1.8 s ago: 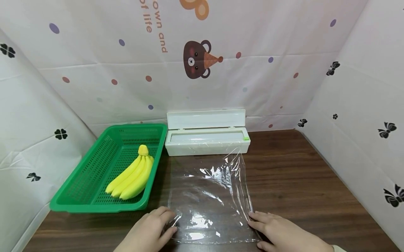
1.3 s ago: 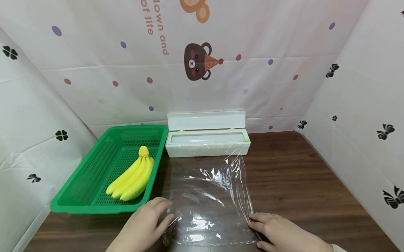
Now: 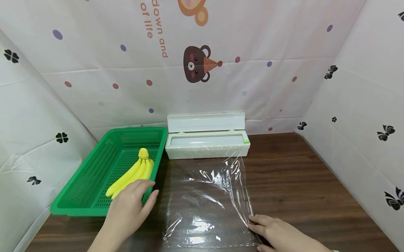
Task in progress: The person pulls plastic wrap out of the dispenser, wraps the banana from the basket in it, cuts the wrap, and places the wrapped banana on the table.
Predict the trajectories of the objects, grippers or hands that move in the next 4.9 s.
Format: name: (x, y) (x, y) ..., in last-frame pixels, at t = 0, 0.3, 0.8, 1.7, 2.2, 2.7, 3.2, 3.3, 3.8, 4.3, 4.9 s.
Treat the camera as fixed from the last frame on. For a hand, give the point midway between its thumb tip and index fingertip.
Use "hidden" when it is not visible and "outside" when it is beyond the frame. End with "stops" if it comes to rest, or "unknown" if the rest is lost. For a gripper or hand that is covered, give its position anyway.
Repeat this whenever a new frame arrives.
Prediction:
left hand: (156, 191) (151, 186) (143, 178) (141, 169) (141, 165) (141, 160) (140, 156) (140, 155) (140, 153) (140, 151) (142, 149)

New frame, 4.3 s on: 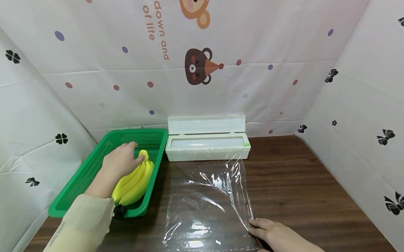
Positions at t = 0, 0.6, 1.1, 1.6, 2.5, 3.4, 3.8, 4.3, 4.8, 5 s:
bunch of yellow bananas: (135, 182) (135, 182) (135, 182) (134, 180) (134, 178) (133, 179) (133, 177) (133, 172) (133, 166) (133, 163)
left hand: (140, 153) (142, 151) (143, 153) (144, 155) (143, 160) (139, 161) (136, 156) (134, 150) (132, 146) (130, 144)

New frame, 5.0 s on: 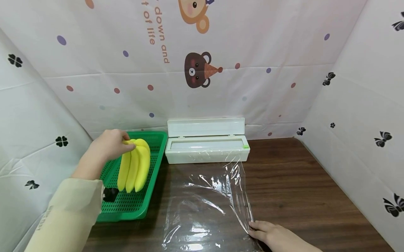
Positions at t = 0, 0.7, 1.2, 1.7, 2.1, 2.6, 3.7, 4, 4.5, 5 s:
bunch of yellow bananas: (134, 165) (132, 157) (131, 154) (135, 151) (145, 153) (157, 160) (176, 172) (178, 175) (184, 179) (191, 183)
left hand: (131, 146) (126, 137) (125, 132) (129, 126) (138, 127) (149, 135) (160, 151) (162, 155) (167, 160) (175, 166)

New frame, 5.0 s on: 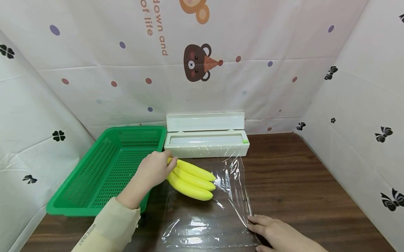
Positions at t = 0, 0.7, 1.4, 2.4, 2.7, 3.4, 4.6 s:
bunch of yellow bananas: (190, 179) (196, 185) (202, 188) (205, 190) (206, 191) (207, 187) (207, 192)
left hand: (174, 161) (179, 169) (183, 173) (184, 177) (185, 179) (185, 177) (185, 182)

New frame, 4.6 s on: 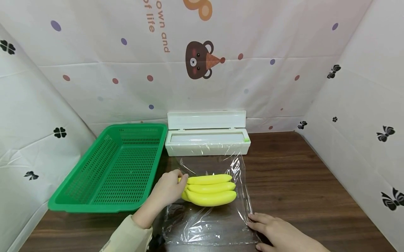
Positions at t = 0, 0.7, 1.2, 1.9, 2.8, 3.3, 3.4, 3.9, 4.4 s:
left hand: (186, 180) (187, 180) (188, 180) (187, 179) (184, 189) (181, 205) (181, 207) (183, 231) (177, 242)
right hand: (252, 237) (252, 237) (254, 237) (259, 239) stops

